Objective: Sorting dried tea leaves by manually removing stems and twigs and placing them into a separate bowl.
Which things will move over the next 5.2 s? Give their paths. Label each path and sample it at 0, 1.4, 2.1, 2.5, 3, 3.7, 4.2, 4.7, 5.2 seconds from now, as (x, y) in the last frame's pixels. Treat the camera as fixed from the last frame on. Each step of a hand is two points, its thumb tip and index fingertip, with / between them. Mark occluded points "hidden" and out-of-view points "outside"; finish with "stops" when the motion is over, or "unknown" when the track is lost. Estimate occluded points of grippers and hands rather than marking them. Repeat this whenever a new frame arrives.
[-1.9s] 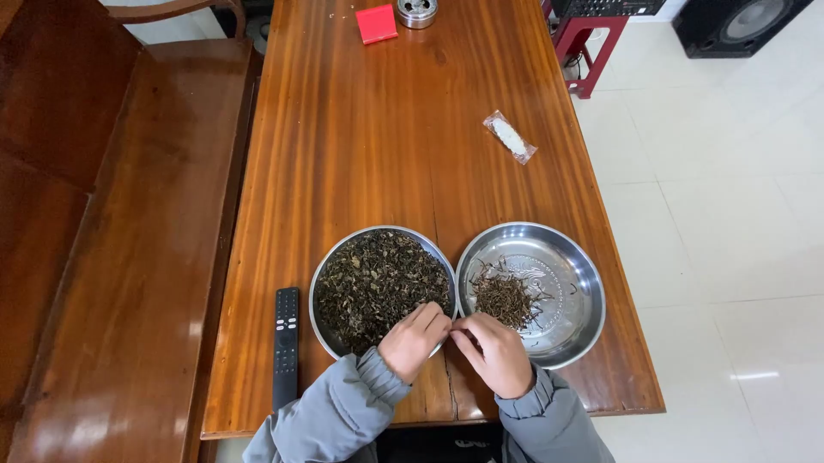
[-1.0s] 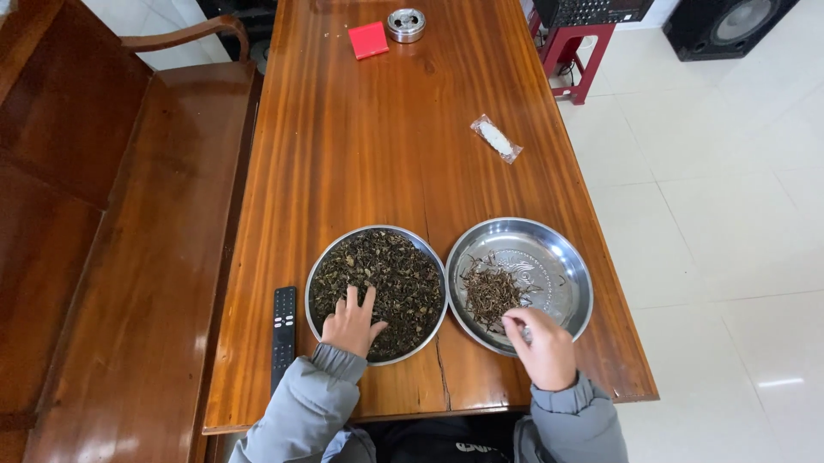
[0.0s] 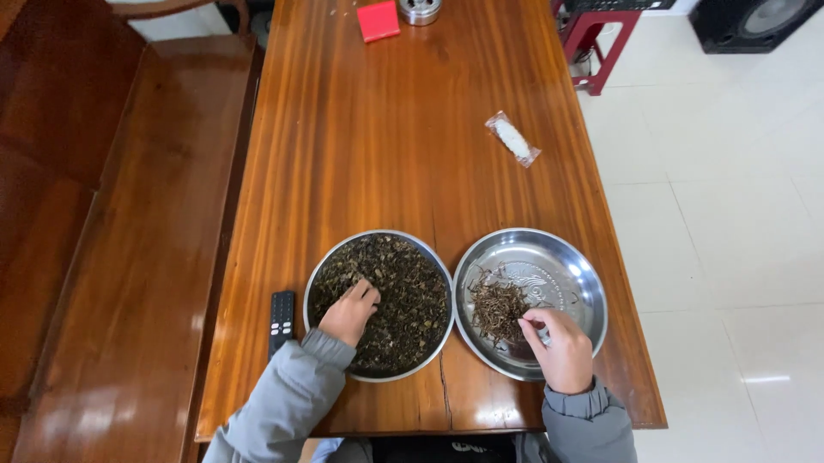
small brown tea stem: hidden hidden hidden hidden hidden hidden hidden (390, 259) (430, 309)
left hand: (373, 309)/(374, 303) (372, 285)/(385, 282) (392, 287)/(385, 284) (393, 284)/(386, 282) (393, 297)/(390, 286) (386, 272)/(379, 268) (391, 274)/(395, 272) (372, 285)/(390, 275) (408, 319)/(430, 314)
right hand: (521, 322)/(527, 317) (502, 327)/(506, 320) (504, 334)/(508, 326) (502, 332)/(507, 322) (503, 334)/(507, 326) (504, 330)/(507, 330) (501, 335)/(504, 325) (494, 334)/(498, 326) (456, 343)/(463, 336)

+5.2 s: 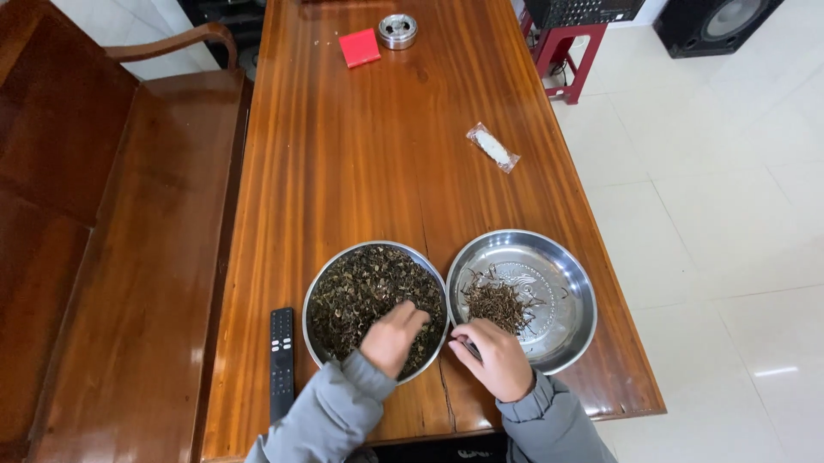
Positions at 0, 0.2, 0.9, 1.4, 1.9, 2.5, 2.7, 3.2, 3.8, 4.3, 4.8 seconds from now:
small brown tea stem: (425, 315) (451, 334) (499, 313) hidden hidden hidden hidden hidden hidden hidden hidden
small brown tea stem: hidden hidden hidden hidden hidden hidden hidden hidden (364, 309) (420, 344) (435, 339)
left hand: (404, 327)/(425, 320) (442, 338)/(447, 332) (389, 353)/(368, 305) (373, 324)/(376, 310) (368, 293)/(366, 284) (365, 337)/(352, 325) (363, 336)/(356, 326) (370, 328)/(366, 323) (370, 322)/(368, 326) (406, 347)/(413, 344) (394, 351)/(380, 330)
right hand: (451, 345)/(457, 337) (447, 343)/(456, 340) (498, 321)/(501, 312) (510, 319)/(517, 321) (506, 312)/(506, 311) (498, 315)/(503, 315) (498, 314)/(501, 314) (496, 317)/(501, 315) (484, 326)/(489, 319) (422, 349)/(428, 342) (436, 342)/(439, 338)

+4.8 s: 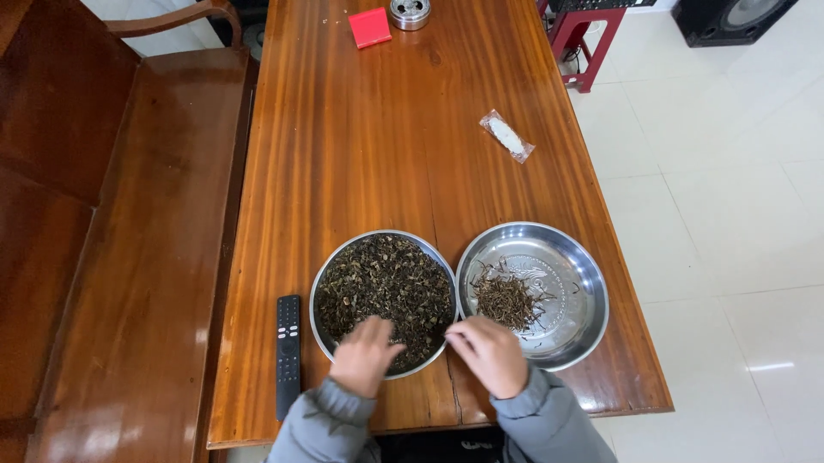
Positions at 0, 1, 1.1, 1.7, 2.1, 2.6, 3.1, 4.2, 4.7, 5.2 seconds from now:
small brown tea stem: (447, 334) (518, 308) hidden hidden hidden hidden hidden hidden hidden hidden
left hand: (404, 344)/(389, 323) (386, 314)/(378, 309) (388, 313)/(378, 310) (387, 297)/(384, 283) (394, 355)/(369, 320) (379, 310)/(377, 301) (371, 306)/(368, 302) (365, 318)/(378, 310) (364, 325)/(374, 312) (372, 315)/(372, 313)
right hand: (448, 338)/(451, 333) (519, 310)/(524, 312) (519, 311)/(524, 312) (514, 313)/(519, 313) (510, 311)/(514, 312) (508, 315)/(515, 313) (504, 314)/(511, 313) (498, 322)/(504, 316) stops

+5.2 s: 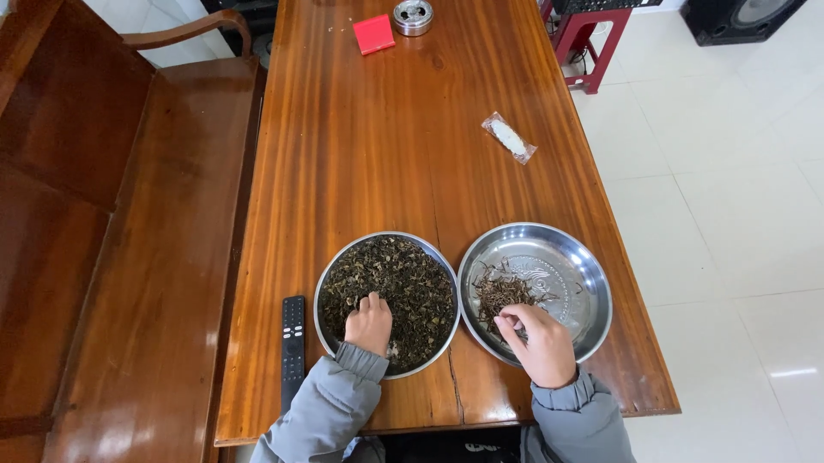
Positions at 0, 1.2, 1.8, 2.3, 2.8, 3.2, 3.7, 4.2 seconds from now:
small brown tea stem: (377, 295) (405, 310) (439, 339) (492, 313) (529, 308) hidden hidden hidden
left hand: (378, 314)/(378, 313) (410, 313)/(404, 315) (436, 342)/(429, 347) (403, 318)/(394, 319) (387, 289)/(381, 288) (414, 337)/(422, 281) (396, 310)/(403, 289) (401, 289)/(399, 287)
right hand: (499, 320)/(505, 314) (449, 338)/(454, 331) (441, 344)/(443, 344) (491, 325)/(495, 314) (531, 311)/(538, 305) (520, 316)/(525, 309) stops

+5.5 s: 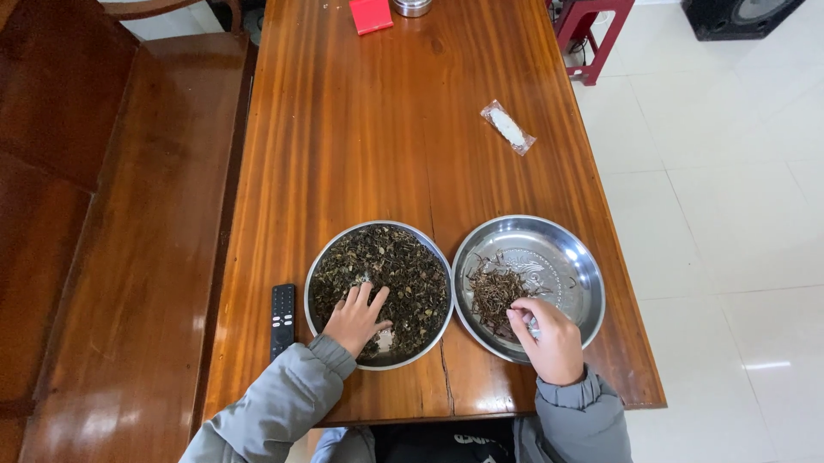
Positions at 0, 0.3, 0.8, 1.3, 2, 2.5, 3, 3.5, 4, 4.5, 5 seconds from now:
left hand: (390, 325)/(384, 286) (387, 310)/(382, 290) (390, 293)/(387, 284) (386, 273)/(383, 264) (384, 273)/(380, 276) (392, 279)/(387, 272) (389, 276)/(395, 274) (392, 288)/(395, 287) (395, 301)/(394, 279) (404, 305)/(399, 301) (391, 320)/(373, 318)
right hand: (511, 314)/(514, 308) (512, 314)/(516, 308) (510, 315)/(515, 307) (511, 313)/(514, 310) (506, 310)/(510, 307) (507, 308)/(510, 306) (503, 313)/(507, 305) (497, 310)/(500, 301) (490, 316)/(493, 308) (437, 332)/(441, 324) (418, 324)/(418, 300)

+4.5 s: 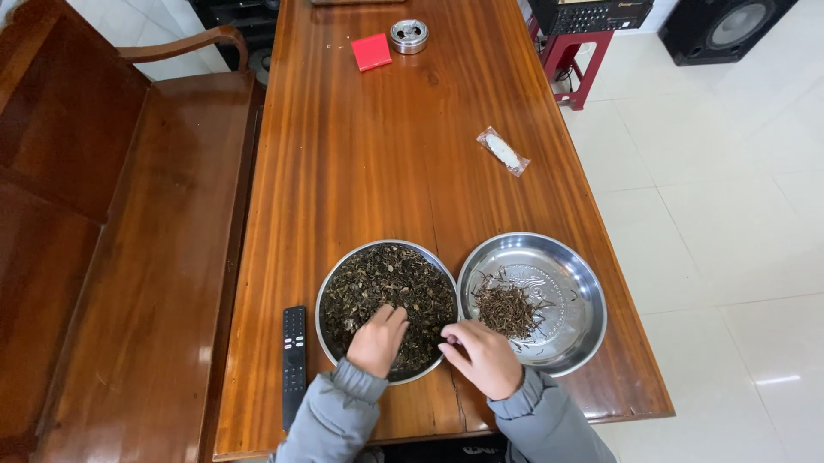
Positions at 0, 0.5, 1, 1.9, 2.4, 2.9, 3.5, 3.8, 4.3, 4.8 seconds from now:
left hand: (408, 320)/(403, 317) (396, 336)/(379, 335) (388, 356)/(373, 318) (383, 333)/(387, 323) (371, 335)/(371, 329) (368, 313)/(371, 303) (373, 317)/(369, 309) (373, 313)/(367, 309) (387, 307)/(390, 306) (388, 302)/(391, 301)
right hand: (442, 345)/(446, 337) (423, 339)/(422, 315) (419, 338)/(413, 320) (414, 338)/(408, 330) (436, 339)/(433, 334) (452, 340)/(453, 332) (452, 346)/(450, 335) stops

